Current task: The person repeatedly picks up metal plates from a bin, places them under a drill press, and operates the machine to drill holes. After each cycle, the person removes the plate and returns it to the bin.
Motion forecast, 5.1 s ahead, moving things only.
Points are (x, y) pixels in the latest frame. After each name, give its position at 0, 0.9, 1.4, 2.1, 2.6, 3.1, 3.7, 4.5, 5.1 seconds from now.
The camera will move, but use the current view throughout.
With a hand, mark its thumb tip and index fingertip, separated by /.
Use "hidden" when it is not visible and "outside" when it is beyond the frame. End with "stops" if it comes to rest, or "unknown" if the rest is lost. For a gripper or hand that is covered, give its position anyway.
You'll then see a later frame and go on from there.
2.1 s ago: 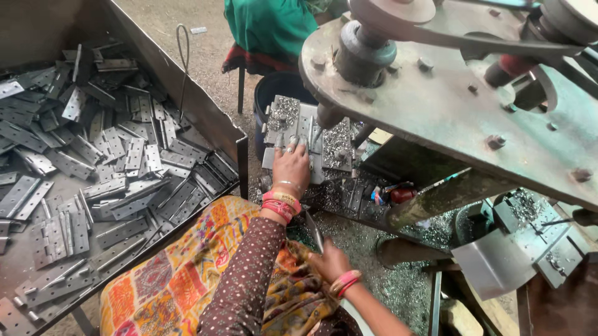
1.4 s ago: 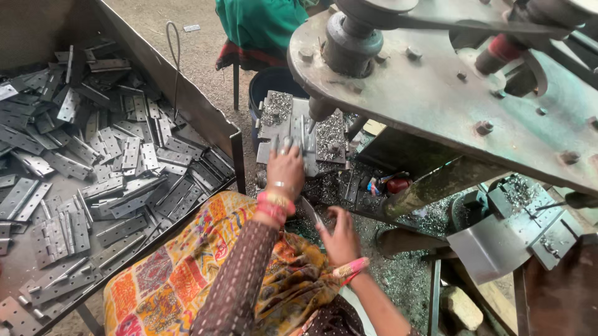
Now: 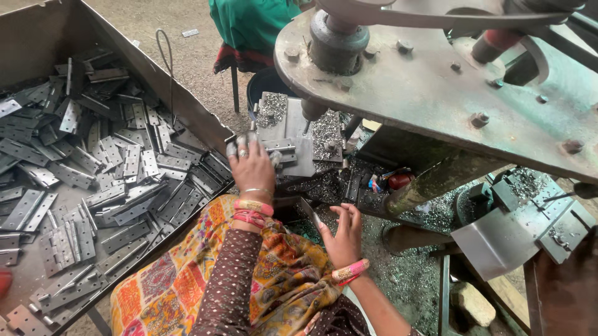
metal drill press lever: (313, 215) (310, 234) (309, 236) (307, 233) (308, 236) (310, 222) (312, 219) (312, 211) (315, 216)
steel hinge plate with holes: (278, 151) (295, 151) (295, 142) (292, 133) (292, 125) (293, 125) (293, 121) stops
left hand: (271, 155)/(260, 139) (293, 168)/(290, 158) (294, 159)/(292, 150) (291, 160)/(289, 151) (296, 155)/(297, 150) (293, 153)/(292, 147) (295, 150)/(295, 145) (195, 191)/(183, 176) (147, 194)/(150, 183)
right hand: (322, 225)/(333, 209) (308, 251)/(318, 240) (309, 251)/(319, 240) (305, 252)/(315, 244) (308, 247)/(316, 243) (308, 246)/(324, 237) (310, 243)/(327, 234) (322, 225)/(332, 207) (323, 226)/(331, 213)

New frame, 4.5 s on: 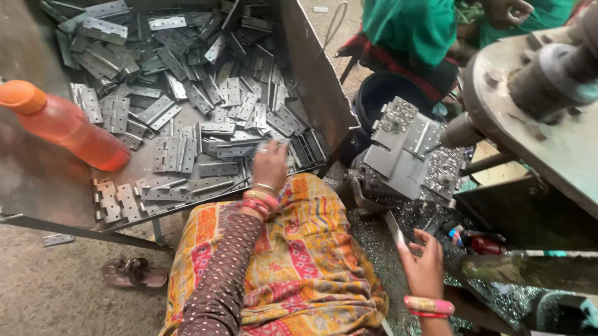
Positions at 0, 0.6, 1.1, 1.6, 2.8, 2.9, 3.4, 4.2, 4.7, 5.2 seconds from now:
metal drill press lever: (394, 227) (395, 233) (393, 229) (394, 233) (371, 241) (371, 243) (370, 245) (373, 243) (402, 247) (401, 242)
steel hinge plate with holes: hidden (248, 142) (387, 147) (400, 178) (407, 151) (407, 152) (412, 146) (418, 136) (409, 193) (397, 161)
left hand: (290, 158)/(286, 140) (245, 142)/(251, 133) (378, 159)/(390, 145) (387, 196)/(391, 176) (403, 165)/(398, 154) (398, 170)/(395, 163) (401, 166)/(400, 152) (404, 162)/(401, 156) (395, 206)/(401, 196) (388, 163)/(386, 158)
right hand: (400, 245)/(417, 233) (400, 247)/(412, 237) (395, 244)/(406, 235) (394, 245)/(404, 236) (367, 259)/(378, 255) (363, 258)/(376, 253) (365, 262)/(376, 257) (366, 261)/(381, 257) (414, 241)/(433, 235) (420, 245)/(438, 240)

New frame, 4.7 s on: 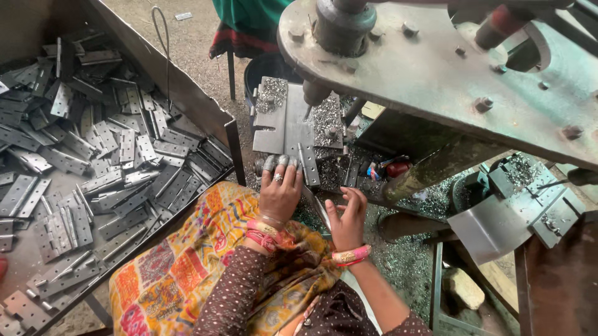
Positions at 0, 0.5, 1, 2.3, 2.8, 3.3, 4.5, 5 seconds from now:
metal drill press lever: (321, 213) (318, 210) (316, 206) (311, 221) (311, 219) (311, 213) (315, 221) (314, 204)
steel hinge plate with holes: (304, 164) (283, 139) (287, 137) (300, 128) (298, 121) (300, 115) (295, 103) (295, 103)
left hand: (298, 181)/(298, 170) (275, 145)/(271, 141) (293, 156)/(276, 143) (298, 147)/(296, 139) (298, 141)/(296, 135) (298, 143)/(296, 140) (292, 160)/(294, 147) (126, 204)/(120, 198)
right hand: (328, 203)/(343, 191) (332, 204)/(348, 193) (330, 205)/(342, 195) (308, 239)/(319, 232) (310, 237)/(322, 226) (310, 230)/(323, 226) (312, 236)/(325, 229) (321, 218)/(329, 204)

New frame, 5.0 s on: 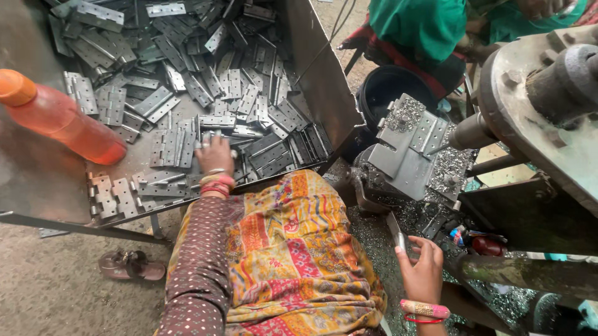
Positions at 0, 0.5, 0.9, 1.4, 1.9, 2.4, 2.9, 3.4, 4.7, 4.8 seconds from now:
metal drill press lever: (396, 231) (396, 233) (393, 229) (392, 232) (376, 237) (369, 242) (376, 247) (373, 237) stops
steel hinge plate with holes: (221, 145) (326, 125) (402, 169) (409, 162) (412, 161) (409, 156) (413, 155) (413, 149) (418, 142) (422, 141)
left hand: (228, 148)/(226, 140) (323, 139)/(320, 137) (394, 193)/(402, 172) (401, 180)/(402, 165) (397, 176)/(398, 166) (394, 178)/(396, 166) (405, 167)/(404, 160) (402, 170)/(403, 158) (407, 163)/(404, 158) (405, 166)/(403, 161)
right hand: (398, 248)/(412, 239) (393, 244)/(404, 237) (391, 246)/(402, 239) (388, 245)/(405, 235) (365, 258)/(382, 252) (360, 259)/(373, 255) (368, 256)/(378, 257) (366, 254)/(378, 253) stops

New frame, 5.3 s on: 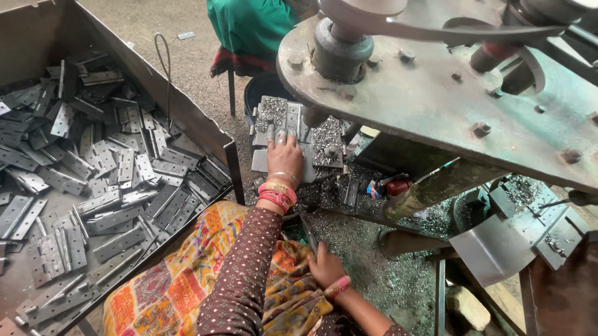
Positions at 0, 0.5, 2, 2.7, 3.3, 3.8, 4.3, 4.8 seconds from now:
metal drill press lever: (309, 233) (316, 223) (312, 229) (310, 231) (309, 232) (310, 229) stops
steel hinge plate with holes: (299, 123) (301, 162) (298, 155) (298, 154) (298, 155) (298, 145) (298, 134) (298, 132)
left hand: (297, 150)/(296, 146) (304, 188)/(297, 184) (294, 169)/(292, 158) (296, 169)/(293, 159) (293, 171)/(292, 159) (296, 161)/(294, 152) (297, 155)/(295, 146) (296, 164)/(295, 158)
right hand: (308, 253)/(319, 242) (320, 229)/(331, 214) (314, 246)/(324, 230) (308, 250)/(319, 241) (309, 249)/(319, 241) (310, 249)/(322, 242) stops

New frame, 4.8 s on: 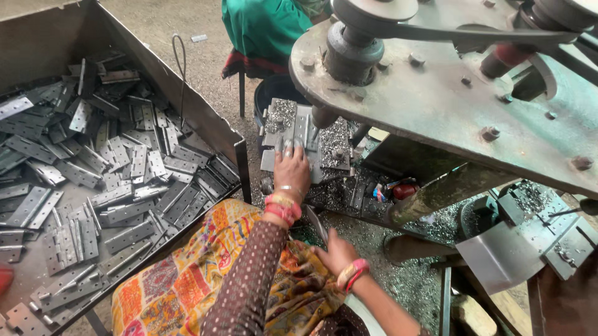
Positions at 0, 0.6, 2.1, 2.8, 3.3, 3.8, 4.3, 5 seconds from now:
steel hinge plate with holes: (306, 132) (300, 122) (300, 122) (300, 122) (300, 122) (300, 122) (300, 122) hidden
steel hinge plate with holes: (192, 209) hidden (177, 196) (301, 166) (301, 155) (300, 154) (295, 139) (302, 131)
left hand: (304, 163)/(303, 157) (282, 189)/(278, 176) (187, 199)/(187, 189) (299, 193)/(296, 175) (299, 173)/(296, 160) (295, 170)/(296, 157) (297, 165)/(297, 152) (298, 162)/(298, 158)
right hand: (316, 248)/(331, 240) (317, 247)/(329, 236) (322, 233)/(329, 221) (317, 234)/(324, 221) (318, 237)/(326, 222) (314, 253)/(323, 246) (310, 253)/(322, 242) (313, 250)/(328, 241)

